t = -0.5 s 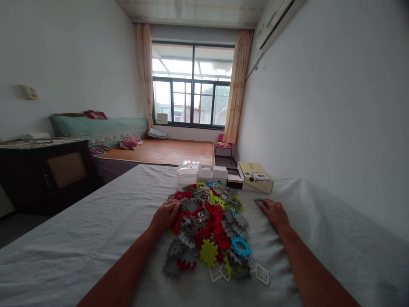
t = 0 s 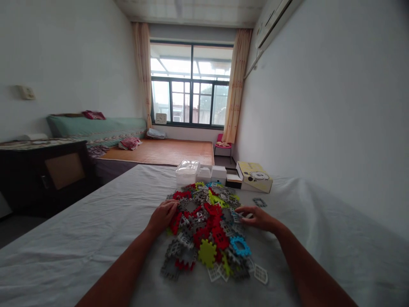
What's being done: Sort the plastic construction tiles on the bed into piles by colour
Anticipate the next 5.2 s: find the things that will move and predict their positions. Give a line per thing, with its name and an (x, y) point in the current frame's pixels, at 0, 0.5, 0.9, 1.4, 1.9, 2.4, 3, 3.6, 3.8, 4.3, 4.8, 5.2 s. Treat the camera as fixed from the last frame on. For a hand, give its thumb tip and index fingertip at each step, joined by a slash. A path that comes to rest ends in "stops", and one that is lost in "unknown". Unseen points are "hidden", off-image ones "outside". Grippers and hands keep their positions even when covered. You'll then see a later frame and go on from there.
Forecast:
white window tile: (246, 218) (246, 218) (246, 218) (245, 217) (244, 213) (244, 217) (287, 207) (264, 222) stops
grey toothed tile: hidden hidden hidden hidden hidden hidden hidden hidden hidden hidden (237, 205) (260, 197)

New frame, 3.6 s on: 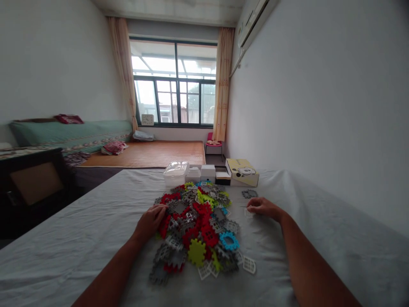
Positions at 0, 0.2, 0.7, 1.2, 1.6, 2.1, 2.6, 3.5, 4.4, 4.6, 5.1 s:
grey toothed tile: hidden hidden hidden (226, 202) (247, 192) (250, 194) hidden hidden hidden hidden hidden
grey open-centre tile: hidden hidden hidden hidden (231, 192) (231, 192) (234, 193) (241, 193) hidden hidden hidden
right hand: (249, 208)/(248, 208) (248, 207)/(247, 208) (229, 205)/(226, 196) (227, 208)/(224, 202) (251, 191)/(250, 189) (259, 197)/(257, 190) (243, 204)/(232, 198) (221, 214)/(218, 210) (230, 202)/(228, 201) (218, 211)/(214, 207) (220, 226)/(218, 219)

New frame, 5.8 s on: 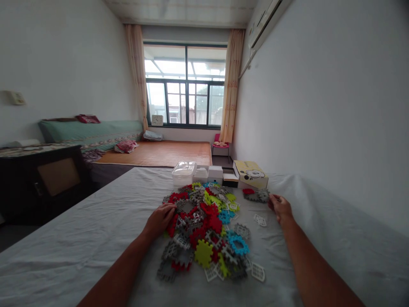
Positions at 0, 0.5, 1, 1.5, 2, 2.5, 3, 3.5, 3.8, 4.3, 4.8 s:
grey lattice tile: (242, 231) (242, 231) (242, 231) (242, 231) (240, 221) (255, 196) (256, 196) hidden hidden hidden hidden
red square tile: hidden hidden hidden hidden hidden hidden hidden hidden (217, 206) (217, 206) (289, 204)
right hand: (268, 195)/(271, 197) (252, 195)/(253, 190) (246, 196)/(244, 196) (235, 208)/(232, 207) (246, 221)/(238, 218) (261, 194)/(260, 192) (262, 208)/(254, 202) (256, 225)/(254, 222) (240, 210)/(239, 208) (221, 210)/(216, 206) (294, 200)/(294, 201)

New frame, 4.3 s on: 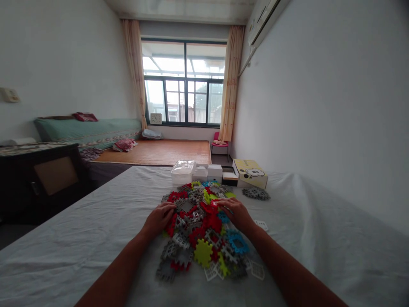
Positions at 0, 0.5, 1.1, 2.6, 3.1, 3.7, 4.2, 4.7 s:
red square tile: (216, 205) (288, 202) (296, 205) (293, 205) (296, 208) stops
red toothed tile: hidden hidden hidden (209, 209) (209, 209) (227, 209) (297, 204) (297, 206)
right hand: (220, 209)/(215, 205) (293, 199)/(294, 199) (294, 207)/(296, 205) (290, 204)/(293, 206) (225, 217)/(220, 209) (231, 205)/(230, 201) (302, 202)/(304, 202) (255, 198)/(252, 193)

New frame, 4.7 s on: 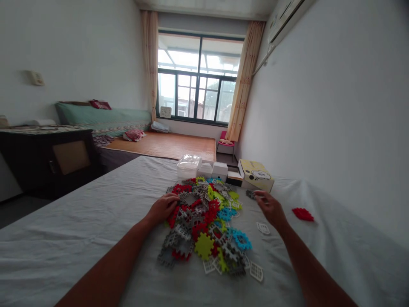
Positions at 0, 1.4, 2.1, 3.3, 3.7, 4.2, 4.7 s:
red lattice tile: (213, 209) hidden (304, 215) stops
red ring gear tile: hidden hidden (213, 212) (286, 203) (285, 206) (292, 208) (292, 208)

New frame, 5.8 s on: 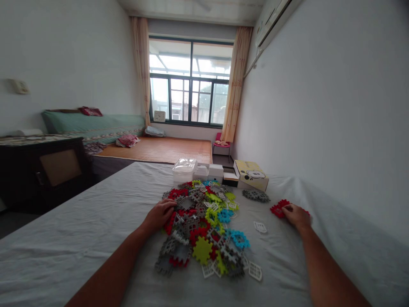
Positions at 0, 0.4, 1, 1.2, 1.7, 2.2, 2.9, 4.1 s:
lime green solid gear tile: (203, 250) (203, 250) (203, 250) (203, 250) (203, 250) (202, 245) (261, 200) (336, 240)
right hand: (283, 208)/(283, 209) (277, 207)/(278, 206) (267, 200)/(266, 198) (241, 204)/(238, 204) (208, 260)/(199, 235) (203, 248)/(199, 233) (270, 200)/(269, 197) (329, 238)/(332, 232)

